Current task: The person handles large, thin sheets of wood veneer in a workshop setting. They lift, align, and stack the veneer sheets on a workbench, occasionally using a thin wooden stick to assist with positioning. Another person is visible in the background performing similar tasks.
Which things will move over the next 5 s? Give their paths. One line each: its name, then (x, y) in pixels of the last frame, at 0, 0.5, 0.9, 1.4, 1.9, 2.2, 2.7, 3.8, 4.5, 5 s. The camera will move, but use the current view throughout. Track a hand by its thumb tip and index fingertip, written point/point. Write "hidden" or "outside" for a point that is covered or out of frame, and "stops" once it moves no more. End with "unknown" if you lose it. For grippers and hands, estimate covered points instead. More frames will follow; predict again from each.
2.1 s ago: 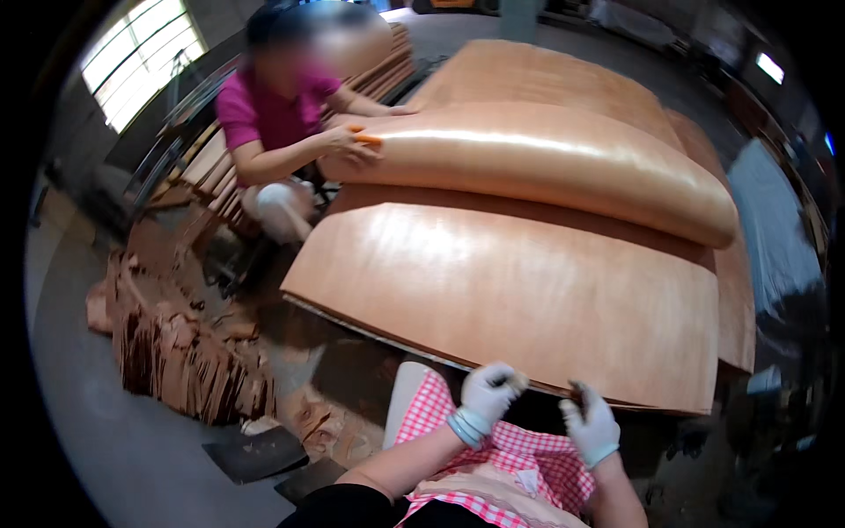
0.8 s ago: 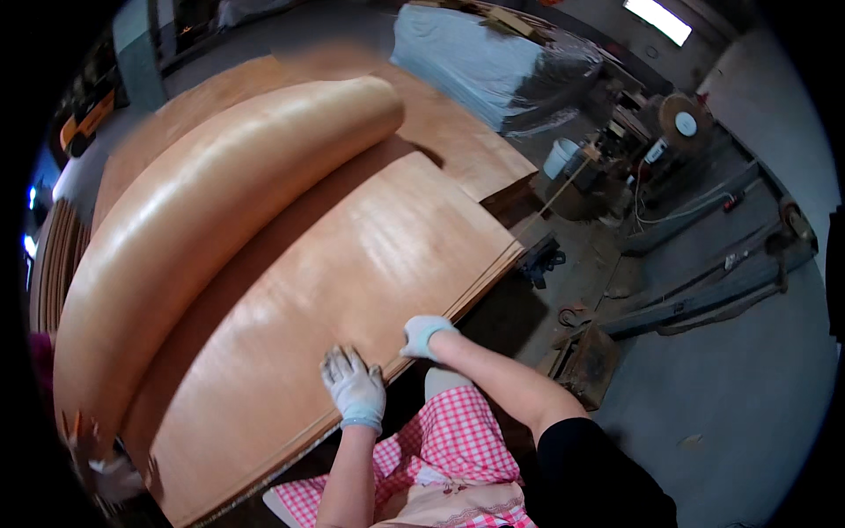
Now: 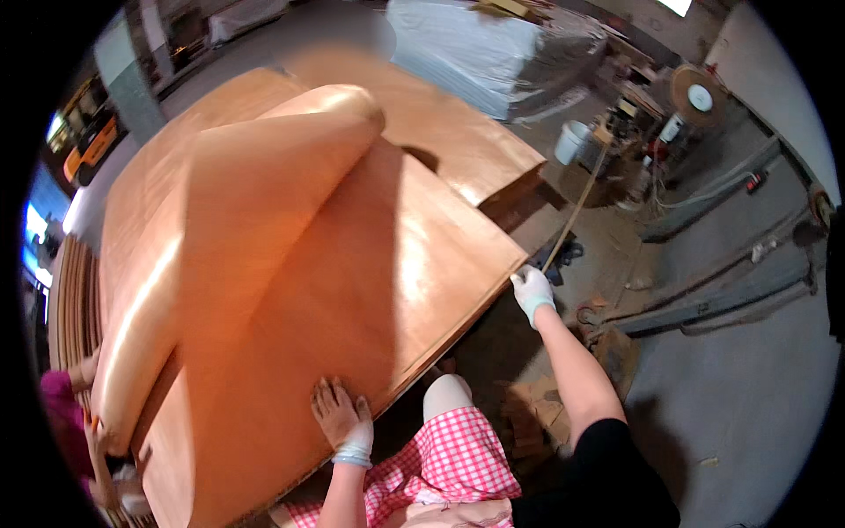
thin tan veneer tape strip: (570, 222) (430, 391) (293, 461) (289, 469) (393, 377) (426, 352) (552, 243) (268, 475) (377, 396) (467, 310)
left hand: (360, 400)/(333, 381) (371, 456)/(365, 446) (251, 488)/(249, 489) (206, 519)/(206, 520) (302, 431)/(275, 415) (356, 405)/(325, 384) (352, 416)/(322, 394) (208, 518)/(208, 518) (256, 452)/(237, 443) (356, 406)/(327, 384)
right hand: (512, 275)/(519, 274) (359, 462)/(359, 456) (356, 420)/(360, 411) (426, 354)/(441, 338) (407, 367)/(420, 351) (431, 345)/(436, 338) (519, 265)/(523, 262) (399, 371)/(403, 369) (408, 370)/(420, 354) (476, 300)/(477, 295)

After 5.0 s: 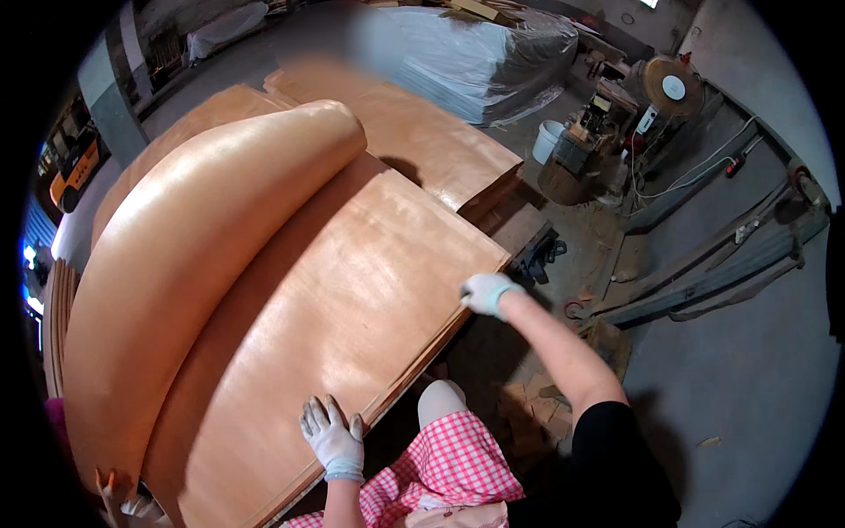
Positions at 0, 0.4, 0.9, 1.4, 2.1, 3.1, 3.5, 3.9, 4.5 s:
thin tan veneer tape strip: (456, 313) (549, 230) (454, 356) (285, 481) (361, 417) (547, 224) (484, 299) (325, 476) (292, 481)
left hand: (355, 417)/(324, 398) (359, 419)/(328, 400) (398, 444)/(382, 431) (235, 523)/(233, 522) (219, 510)/(202, 511) (350, 421)/(323, 403) (403, 427)/(389, 418) (312, 485)/(311, 486) outside
right hand: (464, 303)/(465, 298) (507, 262)/(512, 261) (385, 446)/(385, 437) (385, 396)/(388, 391) (395, 380)/(407, 364) (504, 260)/(513, 258) (429, 365)/(433, 360) (333, 473)/(330, 461) (414, 361)/(427, 343)

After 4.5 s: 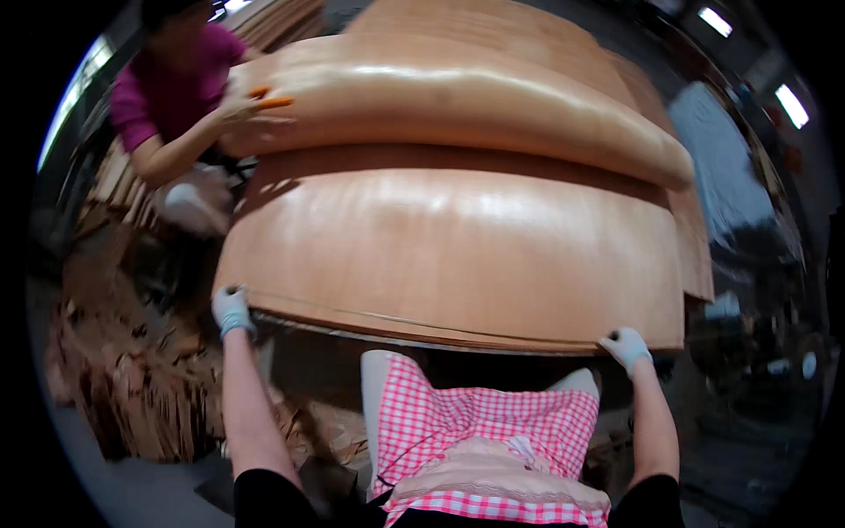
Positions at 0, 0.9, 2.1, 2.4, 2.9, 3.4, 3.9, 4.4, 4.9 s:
thin tan veneer tape strip: (422, 326) (627, 343) (494, 339) (411, 320) (460, 330) (628, 345) (631, 344) (700, 354) (673, 368)
left hand: (242, 287)/(238, 287) (535, 333)/(529, 299) (450, 332)/(450, 337) (243, 287)/(241, 286) (237, 289)/(221, 281) (561, 338)/(555, 302) (549, 339)/(541, 301) (559, 340)/(553, 311) (558, 393)/(553, 383)
right hand: (600, 342)/(610, 340) (656, 342)/(654, 341) (537, 356)/(538, 347) (605, 340)/(605, 340) (592, 346)/(603, 344) (576, 340)/(582, 339) (671, 340)/(669, 338) (664, 348)/(664, 347) (552, 393)/(549, 383)

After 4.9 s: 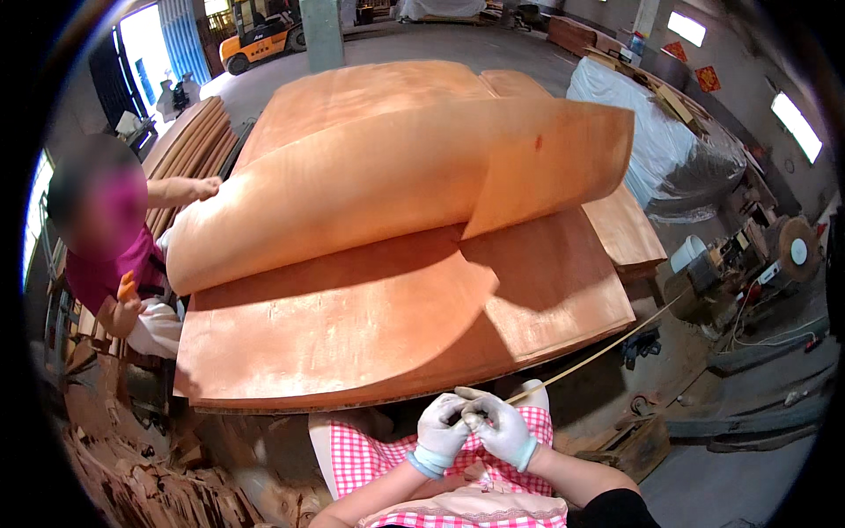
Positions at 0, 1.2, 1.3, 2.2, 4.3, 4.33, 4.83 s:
thin tan veneer tape strip: (601, 352) (476, 289) (473, 286) (476, 291) (589, 294) (589, 293) (588, 282)
left hand: (479, 417)/(471, 409) (457, 289)/(452, 291) (454, 286)/(449, 290) (475, 303)/(450, 282) (496, 313)/(476, 289) stops
right hand: (466, 419)/(463, 411) (491, 289)/(495, 291) (485, 286)/(490, 289) (486, 292)/(495, 293) (493, 292)/(495, 291) (493, 293)/(496, 292) (503, 267)/(505, 268)

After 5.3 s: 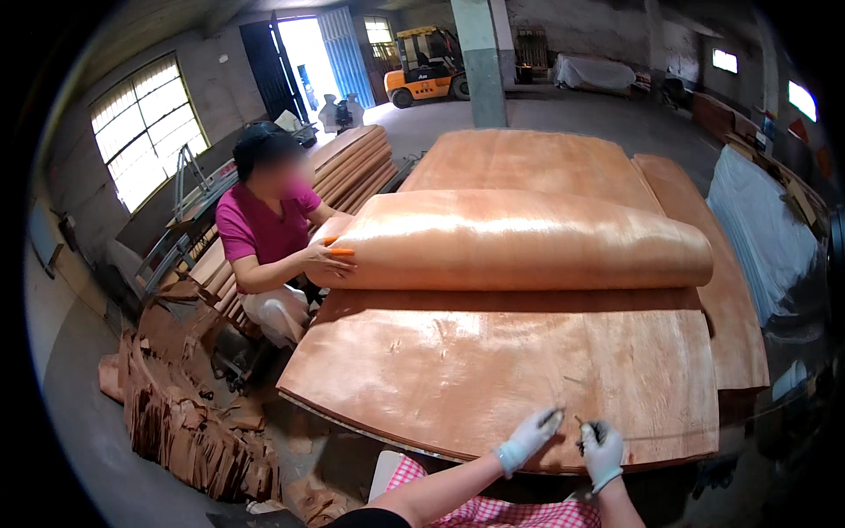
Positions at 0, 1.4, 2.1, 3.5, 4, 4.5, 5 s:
thin tan veneer tape strip: (654, 437) (469, 445) (407, 424) (399, 437) (483, 451) (633, 454) (647, 453)
left hand: (562, 418)/(561, 409) (412, 427)/(414, 425) (299, 377)/(295, 380) (293, 384)/(292, 385) (289, 381)/(277, 379) (532, 446)/(527, 414) (522, 447)/(518, 416)
right hand: (586, 428)/(585, 430) (521, 465)/(527, 464) (570, 451)/(575, 452) (551, 459)/(561, 459) (575, 460)/(590, 461) (564, 457)/(576, 458) (688, 452)/(690, 447)

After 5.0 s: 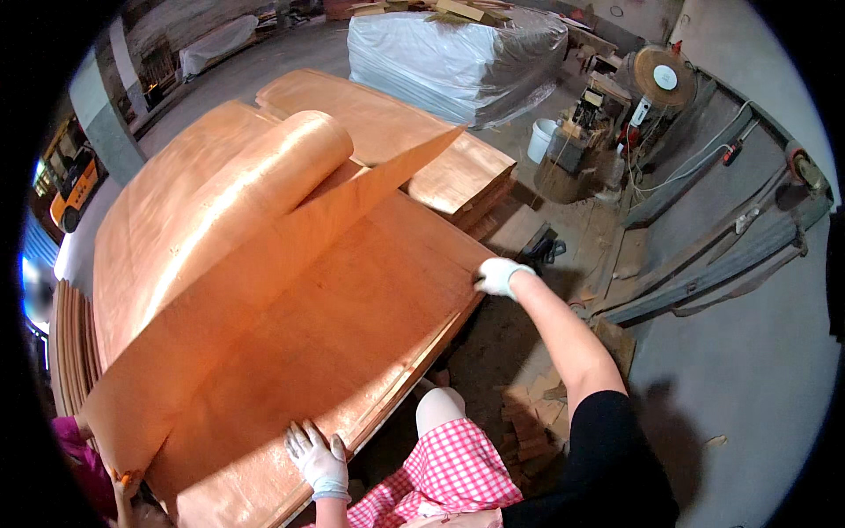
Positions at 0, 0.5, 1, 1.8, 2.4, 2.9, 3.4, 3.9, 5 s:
thin tan veneer tape strip: (436, 333) (524, 224) (534, 215) (535, 247) (527, 256) (481, 333) (435, 416) (410, 443) (277, 511)
left hand: (335, 438)/(304, 422) (331, 443)/(299, 427) (331, 443)/(300, 423) (330, 441)/(300, 424) (372, 435)/(350, 419) (387, 479)/(366, 475) outside/(341, 522) (351, 509)/(350, 508) outside
right hand: (479, 289)/(478, 281) (484, 269)/(487, 264) (491, 269)/(491, 267) (489, 302)/(492, 301) (469, 325)/(469, 325) (379, 487)/(377, 485) outside (337, 508)/(328, 485) (383, 402)/(390, 395)

